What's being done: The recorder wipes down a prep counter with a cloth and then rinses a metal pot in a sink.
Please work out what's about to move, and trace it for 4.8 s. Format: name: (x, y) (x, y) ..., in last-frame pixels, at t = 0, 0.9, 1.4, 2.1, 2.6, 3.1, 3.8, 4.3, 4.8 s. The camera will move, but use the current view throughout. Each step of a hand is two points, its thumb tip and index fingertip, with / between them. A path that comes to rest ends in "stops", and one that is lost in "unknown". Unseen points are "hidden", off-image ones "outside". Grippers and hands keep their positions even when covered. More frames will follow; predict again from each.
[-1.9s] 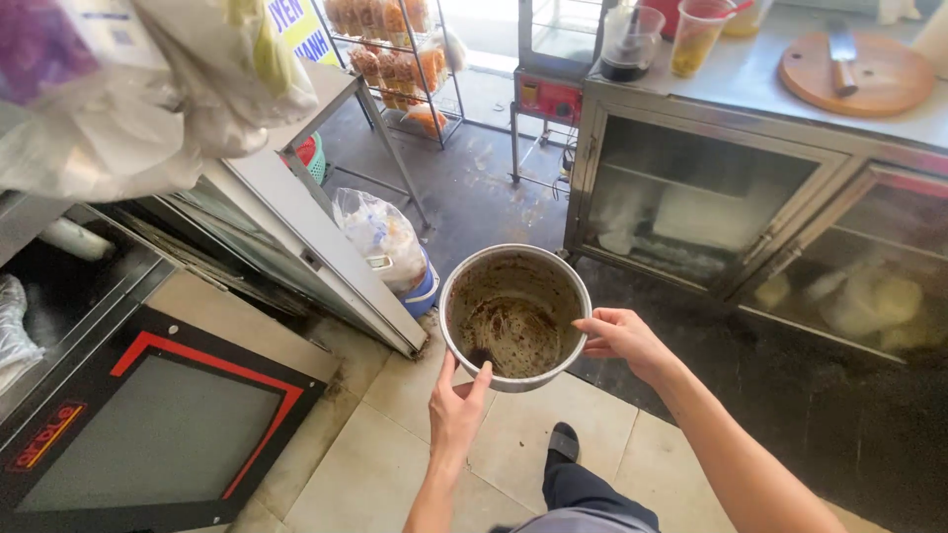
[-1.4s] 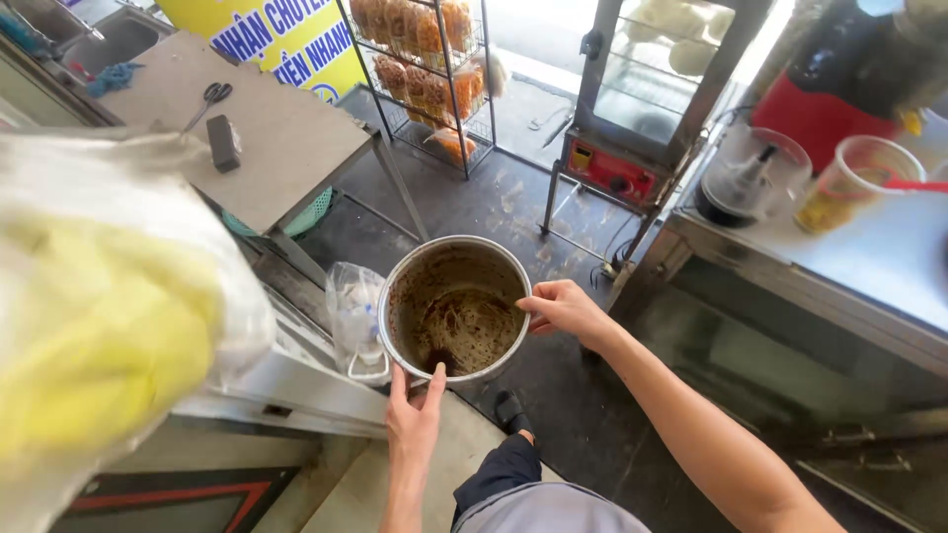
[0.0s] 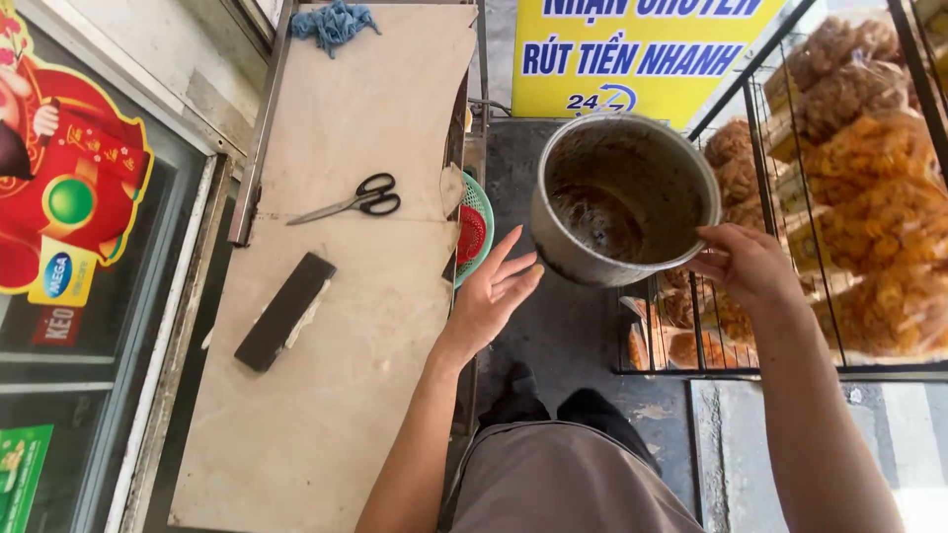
round metal pot: (625, 200) outside outside outside outside outside outside outside outside
left hand: (537, 281)/(514, 228) outside outside outside outside outside outside outside outside
right hand: (709, 228)/(696, 227) outside outside outside outside outside outside outside outside

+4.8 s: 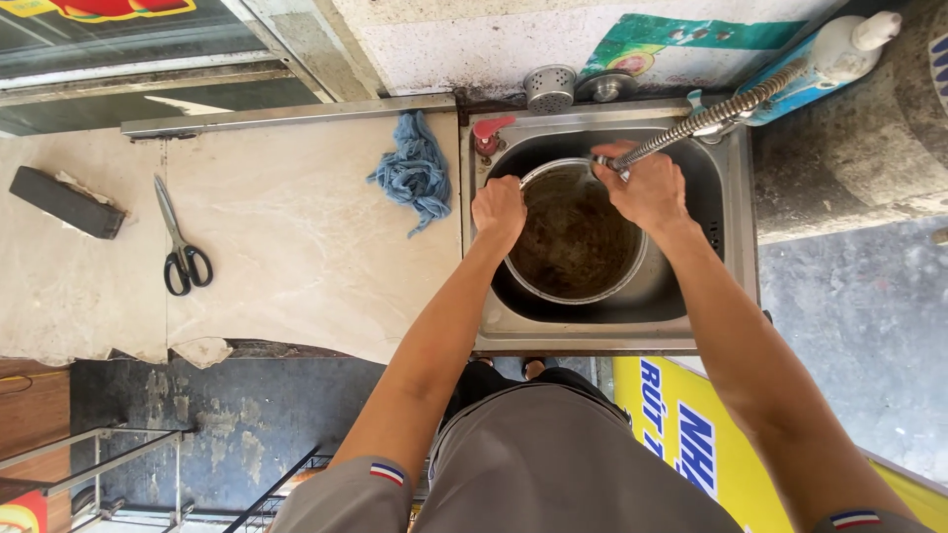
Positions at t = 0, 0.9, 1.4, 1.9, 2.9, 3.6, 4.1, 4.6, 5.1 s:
round metal pot: (573, 231) (592, 227) (596, 223) (593, 223) (593, 223) (593, 223) (593, 223) (590, 219) (600, 215)
flexible metal faucet hose with spray head: (696, 124) (689, 123) (723, 150) (694, 143) (708, 151) (708, 151) (701, 133) (704, 106) (738, 149)
left hand: (519, 198)/(513, 193) (534, 218)/(525, 212) (533, 217)/(522, 206) (573, 196)/(585, 198) (597, 171)/(606, 175) (577, 192)/(584, 194) (583, 204)/(589, 204) (530, 178)/(525, 170) (544, 192)/(530, 178)
right hand: (597, 170)/(596, 155) (576, 173)/(574, 160) (637, 248)/(632, 238) (591, 207)/(593, 191) (609, 172)/(604, 166) (583, 182)/(576, 200) (611, 220)/(614, 174) (601, 154)/(599, 134) (627, 243)/(626, 227)

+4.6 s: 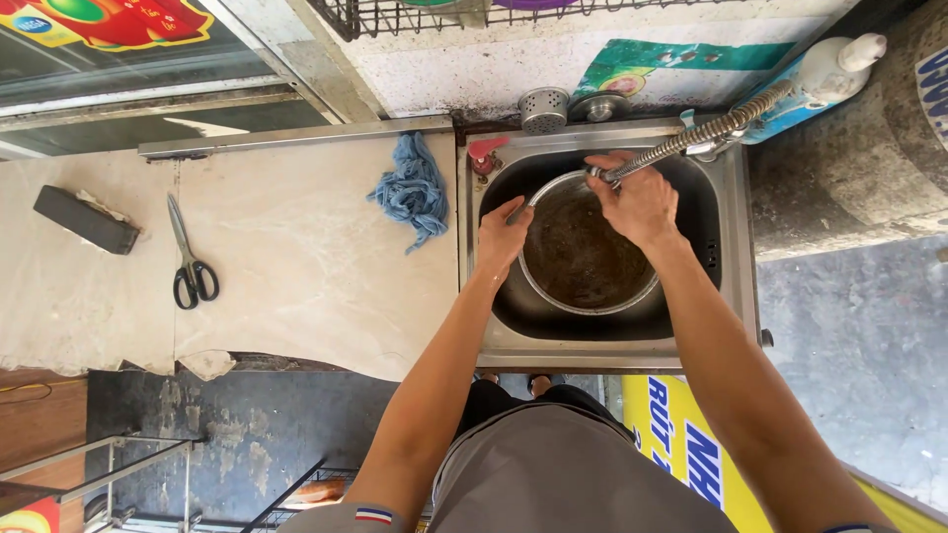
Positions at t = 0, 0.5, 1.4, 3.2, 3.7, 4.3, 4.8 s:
flexible metal faucet hose with spray head: (693, 136) (729, 178) (714, 164) hidden hidden hidden hidden
left hand: (524, 205)/(520, 197) (539, 218)/(526, 203) (536, 220)/(531, 209) (97, 416)/(70, 372) outside outside outside
right hand: (590, 184)/(588, 165) (617, 271)/(616, 254) (611, 250)/(609, 240) (318, 225)/(344, 221) outside outside outside

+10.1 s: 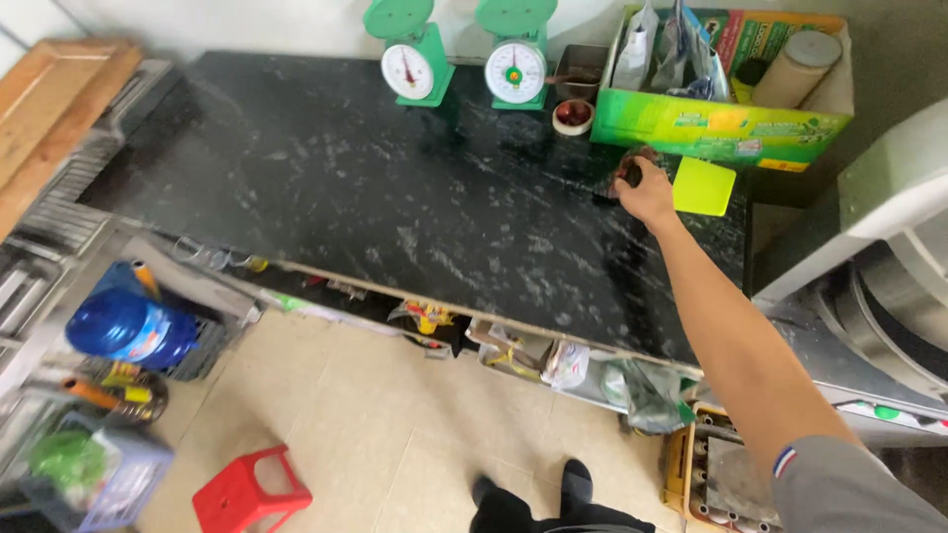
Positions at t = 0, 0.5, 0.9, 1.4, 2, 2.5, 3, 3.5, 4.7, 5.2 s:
dark patterned cloth: (633, 170) (586, 204) (766, 318) outside hidden hidden hidden hidden hidden hidden
right hand: (616, 184)/(638, 160) (601, 215)/(597, 207) (818, 378)/(812, 340) outside unknown

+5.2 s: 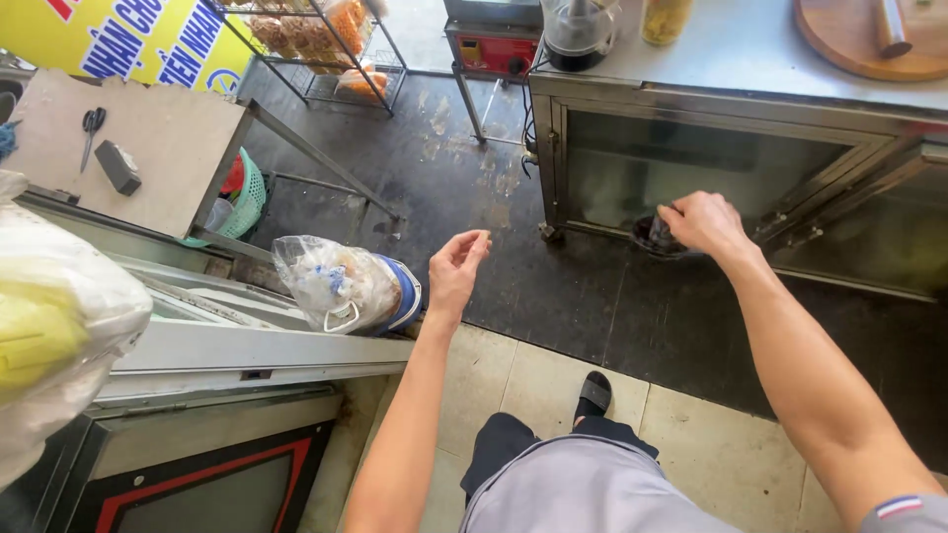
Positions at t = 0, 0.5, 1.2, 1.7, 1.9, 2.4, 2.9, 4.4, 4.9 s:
dark patterned cloth: (662, 234) (548, 196) (342, 483) (331, 495) (375, 410) (384, 248) (385, 175) outside outside
left hand: (484, 239)/(487, 233) (508, 265)/(504, 268) (360, 503)/(308, 485) outside/(296, 489) (329, 423)/(356, 391) (383, 239)/(386, 235) (347, 198)/(347, 191) outside outside
right hand: (674, 217)/(682, 229) (606, 168)/(605, 173) (319, 460)/(320, 450) (308, 445)/(305, 441) (343, 370)/(336, 372) (392, 227)/(381, 207) (397, 172)/(386, 150) outside outside

